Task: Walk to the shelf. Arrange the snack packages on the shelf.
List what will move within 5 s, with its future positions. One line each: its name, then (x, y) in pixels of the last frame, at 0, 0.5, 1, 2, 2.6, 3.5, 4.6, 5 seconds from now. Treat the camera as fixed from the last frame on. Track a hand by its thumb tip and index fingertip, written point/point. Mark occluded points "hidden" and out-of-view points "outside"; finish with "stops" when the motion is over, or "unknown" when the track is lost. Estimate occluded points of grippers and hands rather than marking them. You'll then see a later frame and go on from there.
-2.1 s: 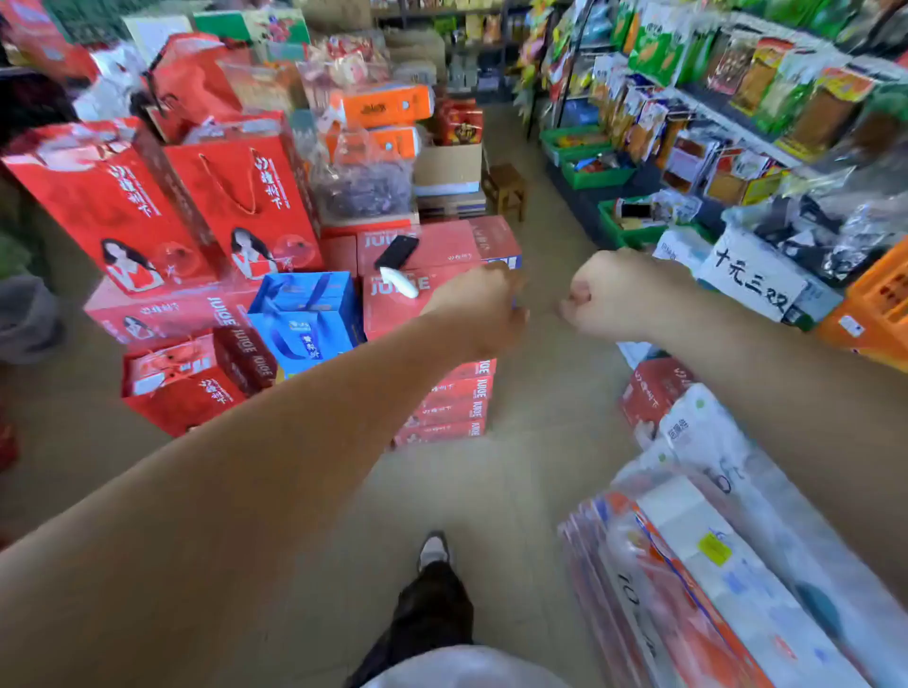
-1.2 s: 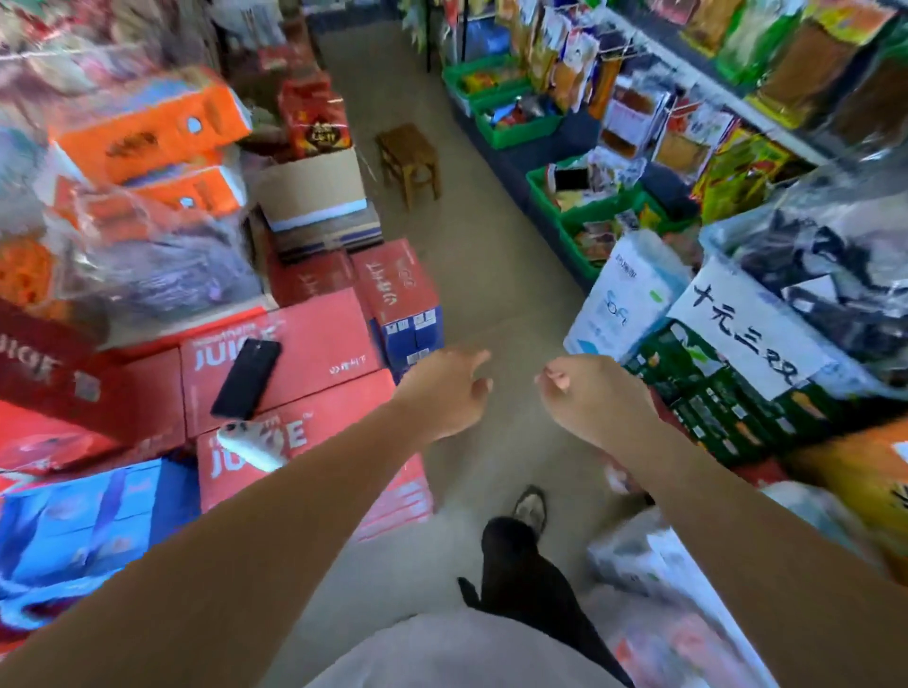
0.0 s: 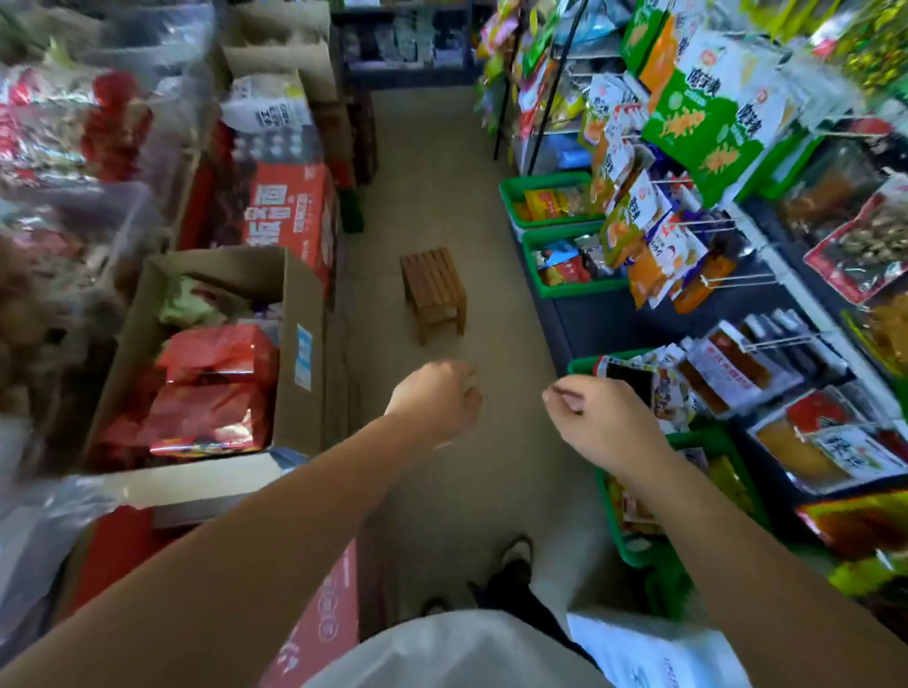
orange konjac snack pack: hidden (683, 58) (683, 58) (683, 58) (683, 58) (679, 73) (615, 64) (626, 44)
left hand: (476, 387)/(473, 376) (486, 198)/(477, 201) (480, 89)/(474, 95) (607, 6)/(607, 14) (660, 56)/(666, 58) (668, 65)/(675, 46) (625, 5)/(629, 6) outside
right hand: (548, 395)/(556, 410) (543, 204)/(545, 217) (516, 94)/(519, 107) (613, 11)/(612, 28) (648, 58)/(651, 65) (663, 79)/(678, 62) (624, 13)/(627, 13) outside

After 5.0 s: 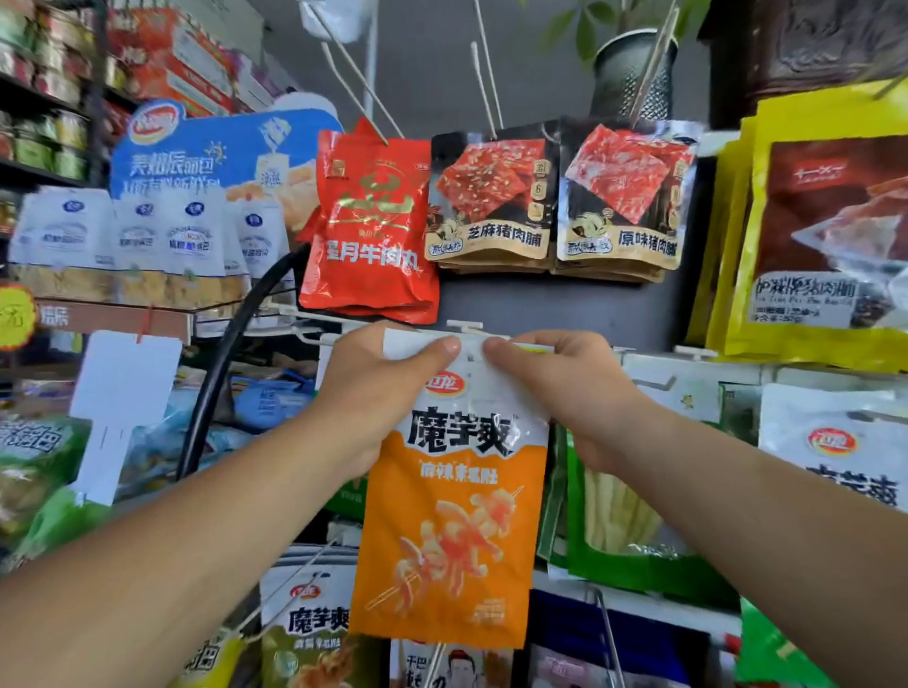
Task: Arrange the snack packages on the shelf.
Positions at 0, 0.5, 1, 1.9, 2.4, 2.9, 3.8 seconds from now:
orange konjac snack pack: (454, 489) (486, 452) (478, 425) stops
green konjac snack pack: (830, 504) (830, 504) (830, 504) (857, 556) (819, 539) (880, 558) hidden
left hand: (458, 344)/(444, 346) (431, 399)/(408, 377) (595, 474)/(599, 463) (857, 435)/(832, 415) (862, 434)/(839, 428) outside/(905, 388) (743, 464)/(714, 457)
right hand: (488, 346)/(488, 366) (473, 489)/(470, 447) (609, 458)/(601, 462) outside outside outside (829, 462)/(845, 476)

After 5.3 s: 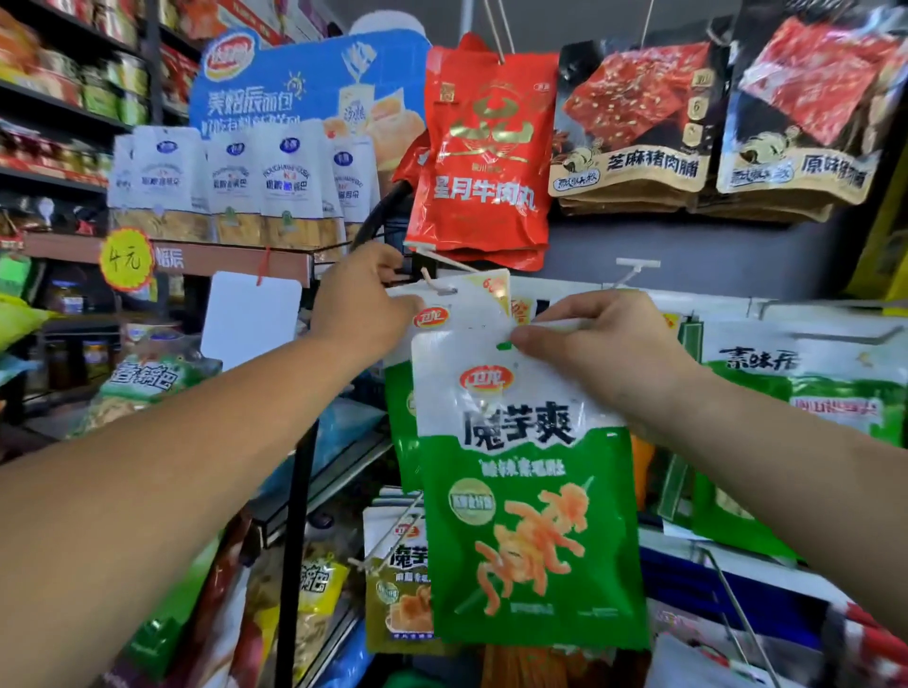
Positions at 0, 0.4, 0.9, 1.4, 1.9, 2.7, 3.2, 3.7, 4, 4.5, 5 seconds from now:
green konjac snack pack: (528, 482) (434, 396) (458, 388) (456, 369) (450, 372) stops
left hand: (419, 299)/(403, 266) (399, 293)/(382, 253) (440, 356)/(433, 323) (535, 400)/(521, 361) (757, 448)/(689, 388) outside outside outside outside outside outside
right hand: (509, 333)/(528, 341) (445, 273)/(440, 284) (478, 286)/(488, 283) (574, 395)/(579, 399) (869, 436)/(860, 419) outside outside outside outside outside outside

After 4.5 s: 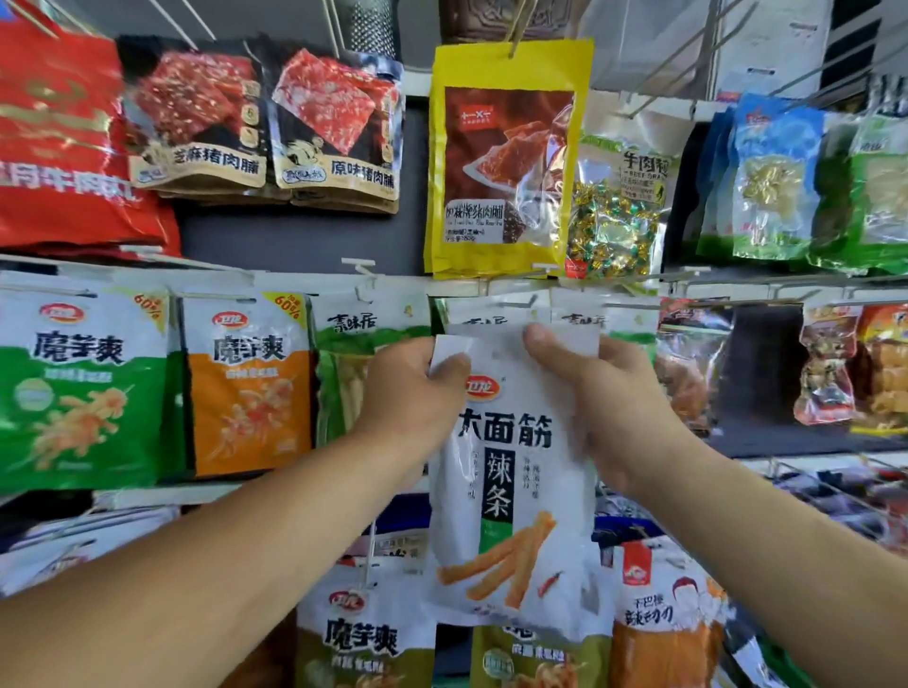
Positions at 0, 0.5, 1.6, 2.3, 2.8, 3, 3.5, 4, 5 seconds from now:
white spicy strip pack: (508, 479) (408, 504) (402, 491) (546, 482) (565, 473) (564, 473) (560, 476) (526, 467) (238, 526)
green bamboo shoot pack: (490, 312) (480, 332) (518, 396) (696, 411) (684, 399) (669, 382) (676, 392) (630, 374) (579, 346)
green bamboo shoot pack: (362, 362) (362, 362) (362, 362) (362, 362) (362, 362) (362, 362) (362, 362) (362, 362) (374, 384)
left hand: (462, 355)/(477, 358) (404, 358)/(404, 354) (421, 358)/(421, 363) (550, 349)/(550, 345) (567, 350)/(575, 349) (561, 352)/(571, 351) (555, 351)/(559, 345) (503, 339)/(503, 337) (243, 385)/(242, 381)
right hand: (530, 339)/(528, 345) (486, 337)/(470, 365) (520, 311)/(536, 311) (679, 321)/(686, 324) (678, 306)/(696, 310) (677, 294)/(700, 301) (678, 301)/(697, 305) (613, 343)/(635, 347) (378, 323)/(392, 331)

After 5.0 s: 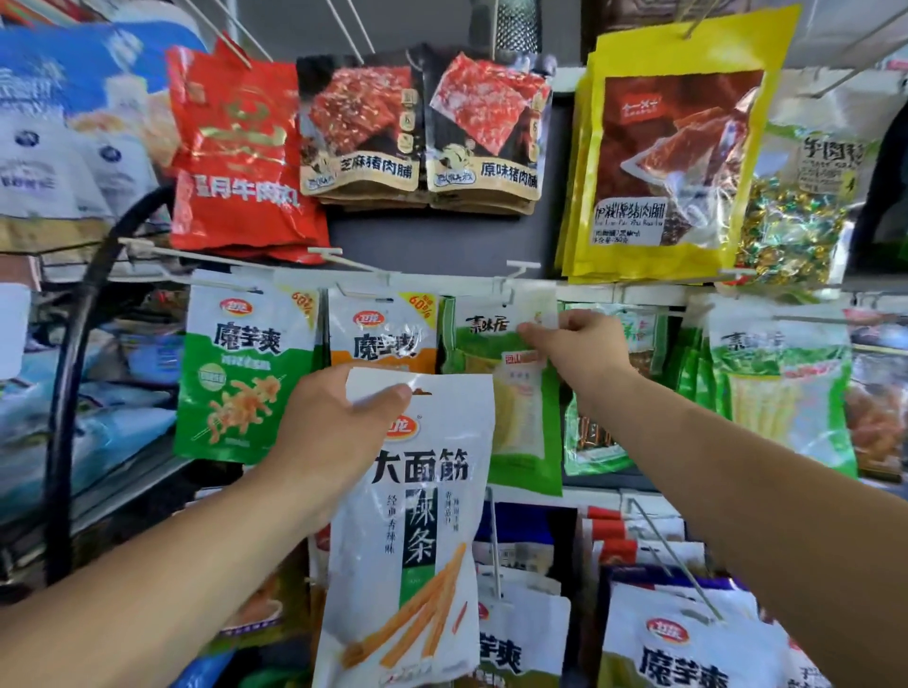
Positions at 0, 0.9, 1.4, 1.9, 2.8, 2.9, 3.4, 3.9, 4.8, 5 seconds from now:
white spicy strip pack: (411, 525) (390, 525) (449, 526) (644, 508) (681, 494) (674, 498) (538, 493) (416, 472) (411, 485) (437, 481)
green bamboo shoot pack: (508, 390) (540, 396) (638, 434) (857, 446) (845, 424) (794, 395) stops
green-edged pack of brown skewers: hidden hidden (496, 351) (496, 351) (496, 351) (496, 351) (496, 351) (512, 381) (558, 372) (611, 383)
left hand: (405, 384)/(407, 380) (393, 363)/(399, 355) (459, 347)/(467, 340) (647, 354)/(655, 357) (682, 355)/(686, 348) (670, 359)/(676, 352) (543, 349)/(537, 335) (425, 341)/(430, 330) (419, 337)/(419, 319) (448, 326)/(446, 311)
right hand: (520, 328)/(534, 336) (517, 296)/(520, 293) (600, 311)/(614, 308) (836, 332)/(847, 331) (863, 320)/(897, 328) (887, 326)/outside (654, 358)/(659, 377) (535, 313)/(562, 319) (534, 280)/(556, 269) (582, 276)/(611, 282)

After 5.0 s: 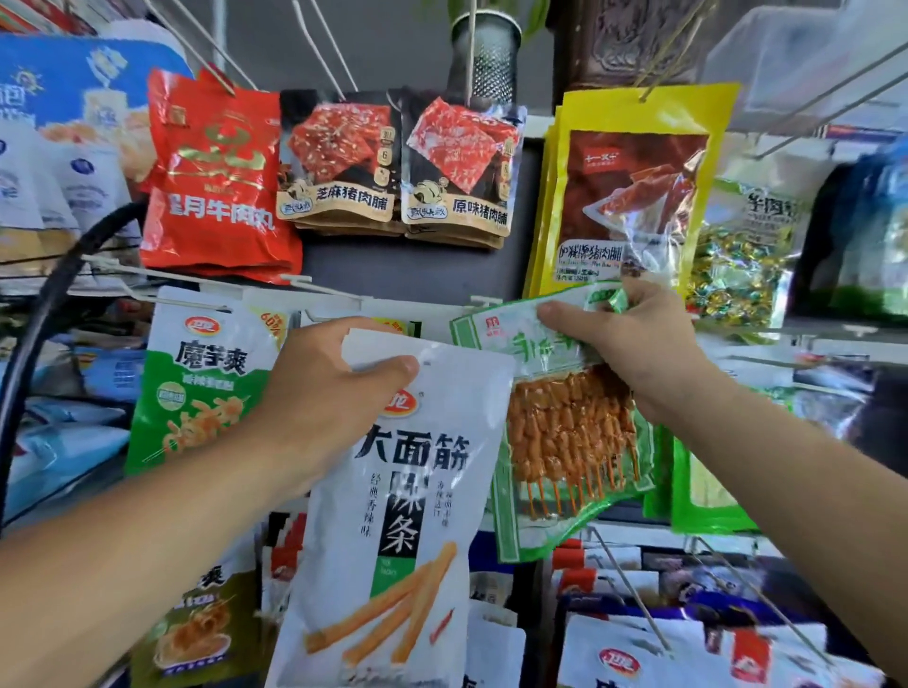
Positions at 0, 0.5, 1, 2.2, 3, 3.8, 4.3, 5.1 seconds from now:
white spicy strip pack: (393, 511) (466, 495) (475, 491) (465, 500) (469, 501) (537, 481) (487, 455) (469, 419)
white spicy strip pack: hidden hidden hidden hidden hidden (439, 444) (412, 468) hidden
green-edged pack of brown skewers: (560, 418) (643, 418) (652, 437) (624, 417) (602, 363) stops
left hand: (411, 357)/(409, 341) (475, 356)/(476, 347) (482, 353)/(483, 345) (473, 367)/(468, 350) (479, 376)/(461, 360) (474, 315)/(463, 325) (415, 290)/(419, 304) (466, 449)/(479, 400)
right hand: (541, 313)/(569, 319) (645, 321)/(652, 349) (664, 337)/(669, 346) (662, 361)/(708, 348) (493, 384)/(490, 372) (545, 354)/(553, 364) (490, 321)/(497, 326) (486, 411)/(508, 371)

